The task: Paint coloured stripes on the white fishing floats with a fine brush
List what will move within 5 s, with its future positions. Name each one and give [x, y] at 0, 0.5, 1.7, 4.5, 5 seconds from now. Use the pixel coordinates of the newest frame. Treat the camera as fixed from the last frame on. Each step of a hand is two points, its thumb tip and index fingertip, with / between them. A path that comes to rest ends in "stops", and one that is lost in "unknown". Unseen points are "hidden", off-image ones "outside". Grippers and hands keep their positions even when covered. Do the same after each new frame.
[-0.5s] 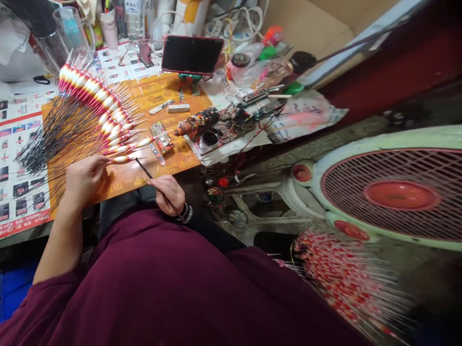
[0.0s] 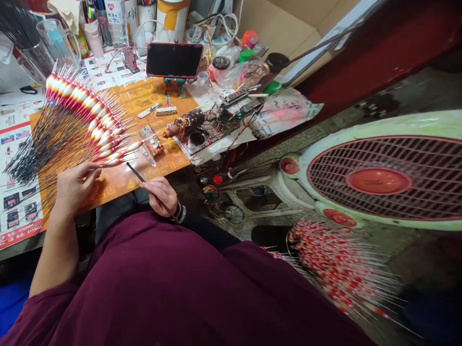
fine black paintbrush: [149, 189] [148, 188] [143, 195] [129, 177] [136, 182]
red and white fishing float: [132, 147] [133, 150] [141, 152] hidden hidden
left hand: [98, 170]/[100, 169] [98, 170]/[101, 170] [111, 169]/[111, 172] unknown
right hand: [142, 195]/[136, 186] [141, 194]/[135, 185] [141, 196]/[133, 185] [134, 191]/[134, 197] unknown

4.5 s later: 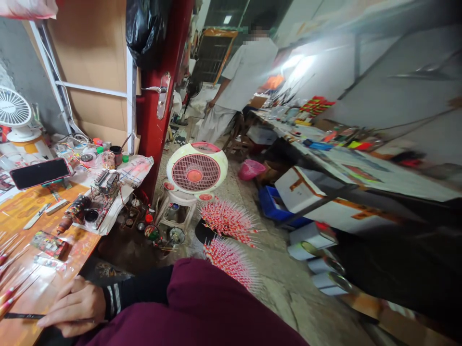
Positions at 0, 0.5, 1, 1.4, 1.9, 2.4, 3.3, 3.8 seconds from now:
fine black paintbrush: [45, 317] [57, 316] [70, 315] [74, 315] [76, 318] [72, 323] [68, 326] [69, 326]
red and white fishing float: hidden hidden [28, 283] [31, 276] [38, 275] [37, 269] [40, 269] [41, 267]

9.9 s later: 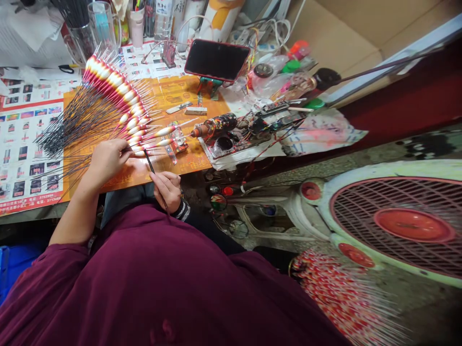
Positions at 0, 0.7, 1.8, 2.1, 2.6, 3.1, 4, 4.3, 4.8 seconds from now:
red and white fishing float: [165, 131] [166, 131] [124, 116] hidden hidden hidden hidden hidden hidden
red and white fishing float: hidden hidden hidden hidden [125, 112] [157, 127] [161, 131] stops
left hand: [130, 153]/[129, 154] [131, 153]/[130, 155] [93, 136]/[96, 141] [103, 146]/[101, 147] [102, 142]/[102, 143] [126, 150]/[123, 152] [129, 153]/[129, 155] stops
right hand: [154, 187]/[148, 174] [154, 187]/[146, 176] [155, 190]/[147, 179] [156, 191]/[148, 181] [157, 193]/[149, 183] [157, 190]/[149, 180] [157, 190]/[152, 177] [156, 188]/[149, 176] [156, 187]/[149, 174]

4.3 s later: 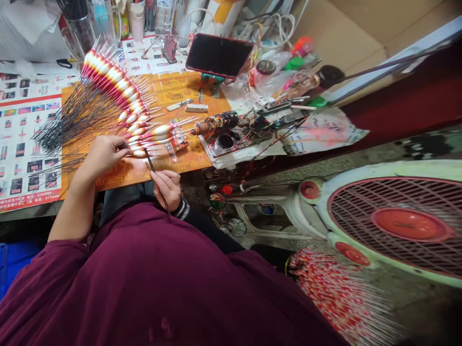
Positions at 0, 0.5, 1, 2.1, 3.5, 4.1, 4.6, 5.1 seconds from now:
left hand: [129, 152]/[130, 153] [129, 151]/[129, 153] [129, 151]/[129, 154] [102, 142]/[99, 144] [124, 150]/[121, 153] [126, 152]/[126, 155] stops

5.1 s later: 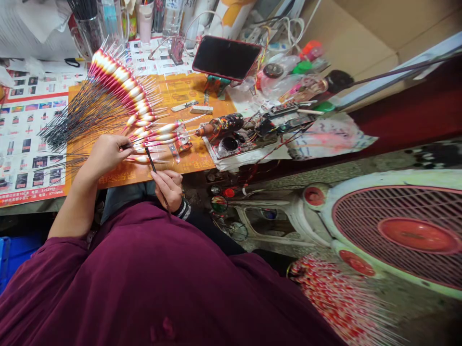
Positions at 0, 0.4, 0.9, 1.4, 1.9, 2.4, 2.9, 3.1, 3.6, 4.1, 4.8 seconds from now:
fine black paintbrush: [158, 181] [159, 181] [162, 185] [165, 187] [164, 185] [162, 185] [161, 182] [161, 183] [161, 182] stops
small bunch of striped fishing floats: [166, 133] [169, 131] [151, 124] [144, 132] [124, 113] [154, 122] [161, 126] [162, 125] [168, 128] [171, 131] [171, 131]
left hand: [131, 150]/[130, 154] [132, 149]/[131, 152] [119, 145]/[116, 152] [109, 153]/[109, 152] [95, 135]/[93, 136] [125, 144]/[122, 147] [131, 144]/[127, 147] [131, 144]/[127, 147] [134, 148]/[130, 153] [134, 148]/[135, 150] [135, 149]/[131, 154]
right hand: [156, 186]/[149, 173] [157, 187]/[151, 175] [160, 190]/[154, 180] [164, 193]/[155, 183] [165, 191]/[158, 182] [153, 188]/[148, 179] [150, 186]/[152, 174] [150, 184]/[150, 174] [159, 187]/[152, 175] [157, 186]/[151, 173] [156, 186]/[149, 173]

